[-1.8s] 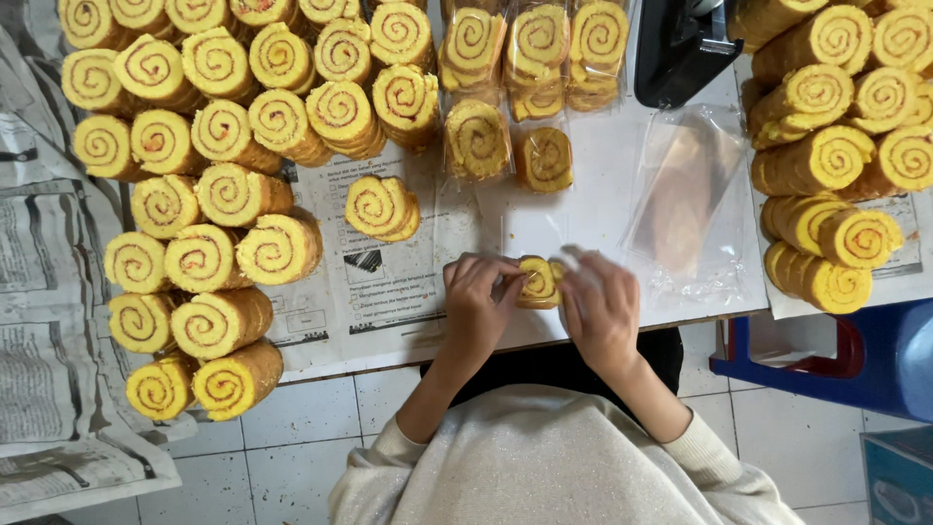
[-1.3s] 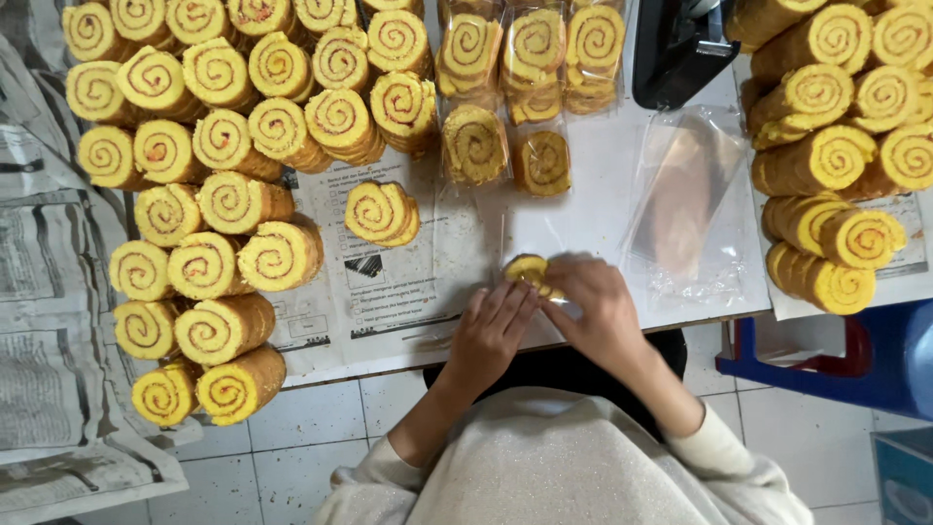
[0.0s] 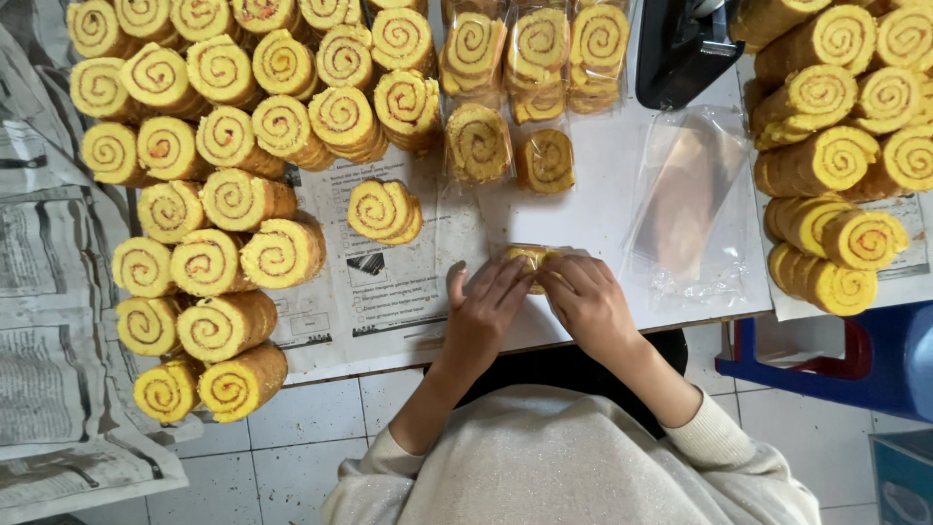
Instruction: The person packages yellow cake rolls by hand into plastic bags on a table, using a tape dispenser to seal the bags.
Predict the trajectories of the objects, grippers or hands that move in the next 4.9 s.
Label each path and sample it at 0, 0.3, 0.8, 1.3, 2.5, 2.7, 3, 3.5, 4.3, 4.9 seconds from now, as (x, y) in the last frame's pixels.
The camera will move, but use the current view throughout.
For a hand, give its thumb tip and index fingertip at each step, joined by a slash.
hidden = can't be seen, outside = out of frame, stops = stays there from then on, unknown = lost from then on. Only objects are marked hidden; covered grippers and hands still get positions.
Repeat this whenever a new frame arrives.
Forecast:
yellow cake roll slice in clear wrap: (531, 267) (534, 266) (564, 251) (560, 241) (556, 240) (552, 236) stops
left hand: (525, 292)/(532, 275) (514, 289)/(519, 277) (540, 259)/(548, 261) (539, 256)/(548, 252) (545, 261)/(550, 252) (549, 263)/(553, 248) (548, 275)/(565, 257) (537, 274)/(555, 253) (540, 266)/(558, 253) (542, 269)/(565, 256)
right hand: (538, 276)/(540, 278) (546, 285)/(541, 284) (753, 30)/(744, 30) (718, 21)/(720, 34) (576, 222)/(574, 224) (554, 237)/(560, 236) (552, 237)/(554, 242) (552, 238)/(554, 241) (557, 247)/(560, 243) (557, 225)/(585, 190)

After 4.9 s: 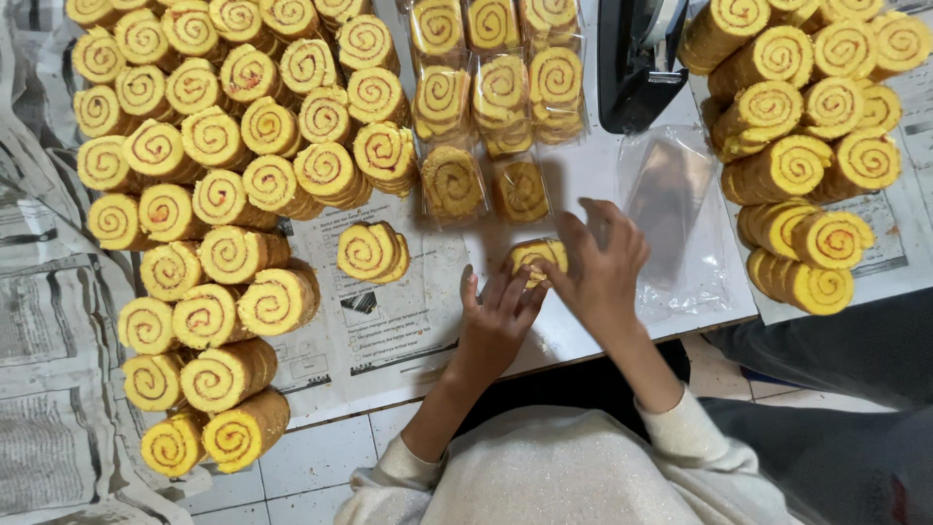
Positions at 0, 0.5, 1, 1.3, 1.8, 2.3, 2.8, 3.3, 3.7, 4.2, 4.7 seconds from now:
yellow cake roll slice in clear wrap: (538, 261) (550, 202) (514, 184) stops
yellow cake roll slice: (366, 251) (366, 251) (366, 251) (366, 251) (366, 251) (364, 251) (376, 249) (513, 267) (519, 281) (523, 294) (519, 297)
clear plastic bag: hidden hidden (676, 198) (677, 192) (497, 295) (497, 296) (496, 297) (496, 298) (503, 296) (514, 303) (517, 301)
left hand: (529, 298)/(549, 283) (509, 301)/(518, 280) (512, 297)/(524, 289) (512, 297)/(520, 288) (487, 306)/(470, 284) (508, 312)/(490, 300) (507, 309)/(483, 285) (510, 311)/(481, 275) (506, 313)/(488, 281) (530, 340)/(490, 290) (541, 382)/(522, 349)
right hand: (539, 254)/(560, 219) (557, 211)/(584, 170) (627, 211)/(662, 186) (647, 221)/(654, 197) (497, 309)/(501, 273) (375, 263)/(340, 255) (400, 269)/(346, 234) (505, 300)/(498, 241) (507, 305)/(515, 251) (509, 330)/(528, 261) (523, 333)/(536, 281)

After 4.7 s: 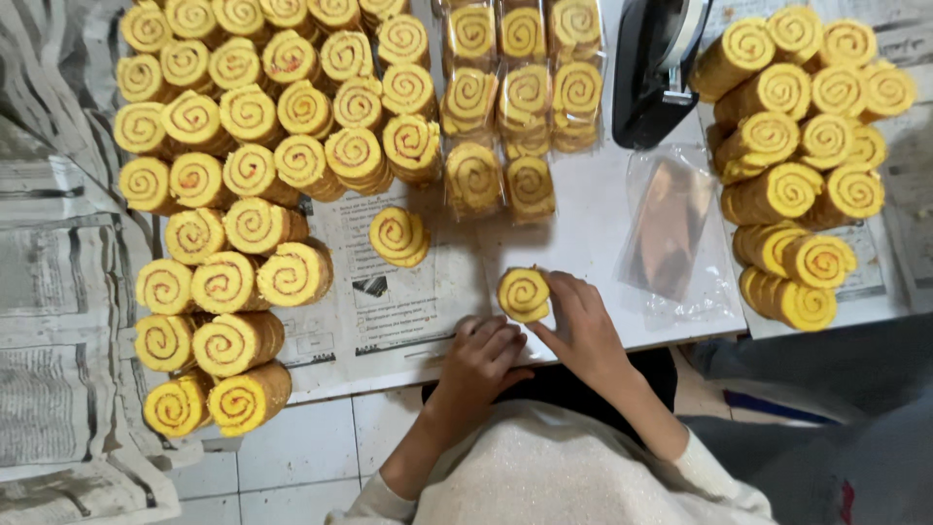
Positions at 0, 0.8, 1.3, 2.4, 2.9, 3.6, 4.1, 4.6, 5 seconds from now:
yellow cake roll slice: (523, 293) (521, 299) (519, 294) (523, 287) (523, 287) (535, 266) stops
clear plastic bag: (523, 295) (519, 294) (516, 289) (524, 286) (526, 285) (544, 265) stops
left hand: (540, 373)/(524, 341) (513, 299)/(508, 298) (514, 307)/(503, 287) (526, 314)/(528, 291) (527, 313)/(518, 285) (543, 281)/(535, 272) (540, 281)/(533, 271) stops
right hand: (527, 326)/(544, 276) (531, 299)/(535, 300) (527, 293)/(535, 295) (534, 290)/(528, 283) (540, 314)/(529, 279) (695, 66)/(691, 108) (675, 75)/(677, 87) (672, 100)/(670, 117) (639, 160)/(643, 163)

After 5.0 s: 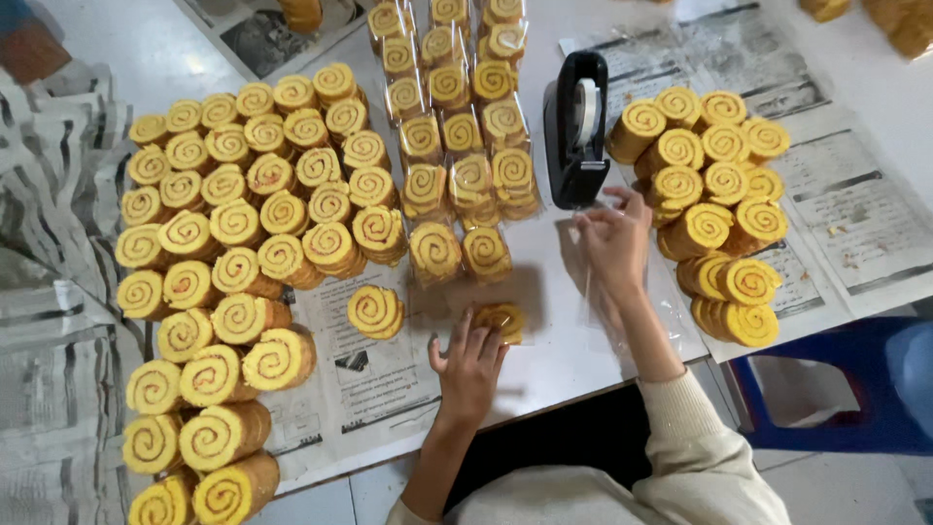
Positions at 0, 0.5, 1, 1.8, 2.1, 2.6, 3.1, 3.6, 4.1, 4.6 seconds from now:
yellow cake roll slice: (500, 324) (496, 327) (497, 323) (544, 250) (495, 245) (525, 250) (529, 250) (529, 249) (500, 249) (503, 246)
clear plastic bag: (503, 324) (496, 327) (497, 323) (544, 250) (495, 245) (525, 250) (529, 250) (529, 249) (500, 249) (503, 246)
left hand: (503, 342)/(496, 332) (488, 347)/(498, 334) (489, 350)/(500, 334) (469, 332)/(456, 298) (486, 296)/(465, 274) (531, 288)/(504, 251) (539, 303)/(505, 259) (536, 298)/(503, 256) (509, 295)/(479, 268) (522, 336)/(518, 298)
right hand: (573, 221)/(577, 223) (508, 329)/(510, 325) (503, 327)/(508, 324) (535, 257)/(545, 235) (494, 246)/(506, 229) (529, 244)/(525, 237) (535, 243)/(528, 245) (537, 245)/(529, 243) (507, 251)/(525, 233) (598, 291)/(603, 271)

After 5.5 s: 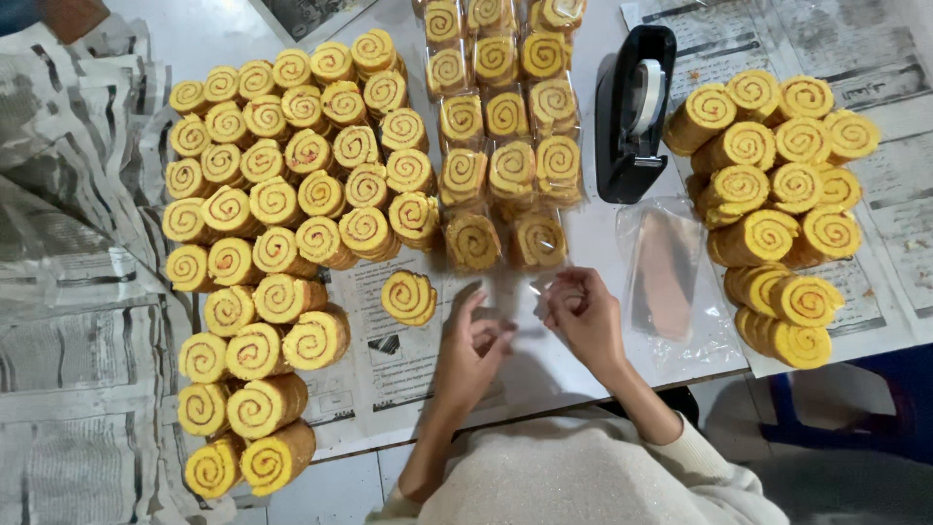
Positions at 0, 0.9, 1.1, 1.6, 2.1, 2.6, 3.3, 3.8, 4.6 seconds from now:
yellow cake roll slice: (407, 296) (391, 303) (393, 296) (394, 295) (530, 324) (539, 342) stops
clear plastic bag: (536, 299) hidden hidden hidden (516, 339) (525, 351) (529, 351) (533, 343) (533, 335)
left hand: (506, 337)/(487, 294) (470, 384)/(472, 349) (474, 385)/(475, 347) (510, 381)/(504, 350) (541, 383)/(524, 351) (546, 427)/(527, 379) (536, 421)/(524, 402) (526, 357)/(519, 355) (523, 350)/(515, 336)
right hand: (548, 301)/(560, 279) (414, 310)/(365, 287) (415, 304)/(372, 284) (408, 318)/(383, 280) (521, 347)/(531, 295) (530, 368)/(545, 319) (539, 400)/(540, 344) (553, 348)/(552, 344) (533, 366)/(537, 359)

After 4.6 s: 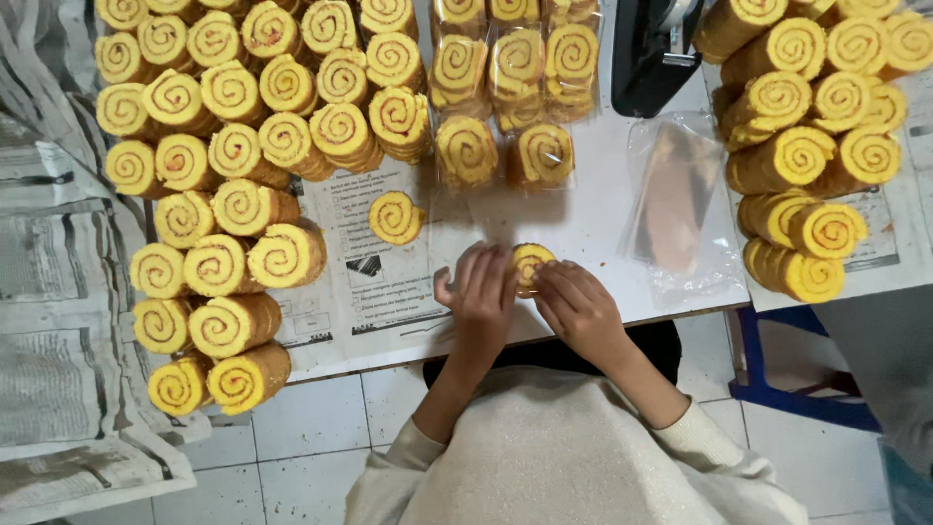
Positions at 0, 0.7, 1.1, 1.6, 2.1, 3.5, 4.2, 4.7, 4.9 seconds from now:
yellow cake roll slice: (531, 270) (531, 268) (526, 267) (530, 268) (558, 241) (555, 245) (548, 243) stops
clear plastic bag: (532, 260) (531, 252) (526, 264) (530, 267) (561, 241) (558, 246) (548, 243) stops
left hand: (520, 275)/(513, 261) (529, 301)/(537, 280) (525, 291)/(533, 277) (529, 290)/(521, 269) (554, 264)/(547, 247) (555, 264)/(544, 247) (550, 266)/(541, 256) (546, 275)/(548, 265) (546, 282)/(549, 268)
right hand: (530, 292)/(535, 286) (537, 238)/(542, 216) (541, 265)/(539, 269) (538, 287)/(538, 278) (714, 73)/(713, 63) (672, 74)/(679, 79) (555, 248)/(561, 251) (551, 250)/(561, 250) (554, 255)/(570, 213)

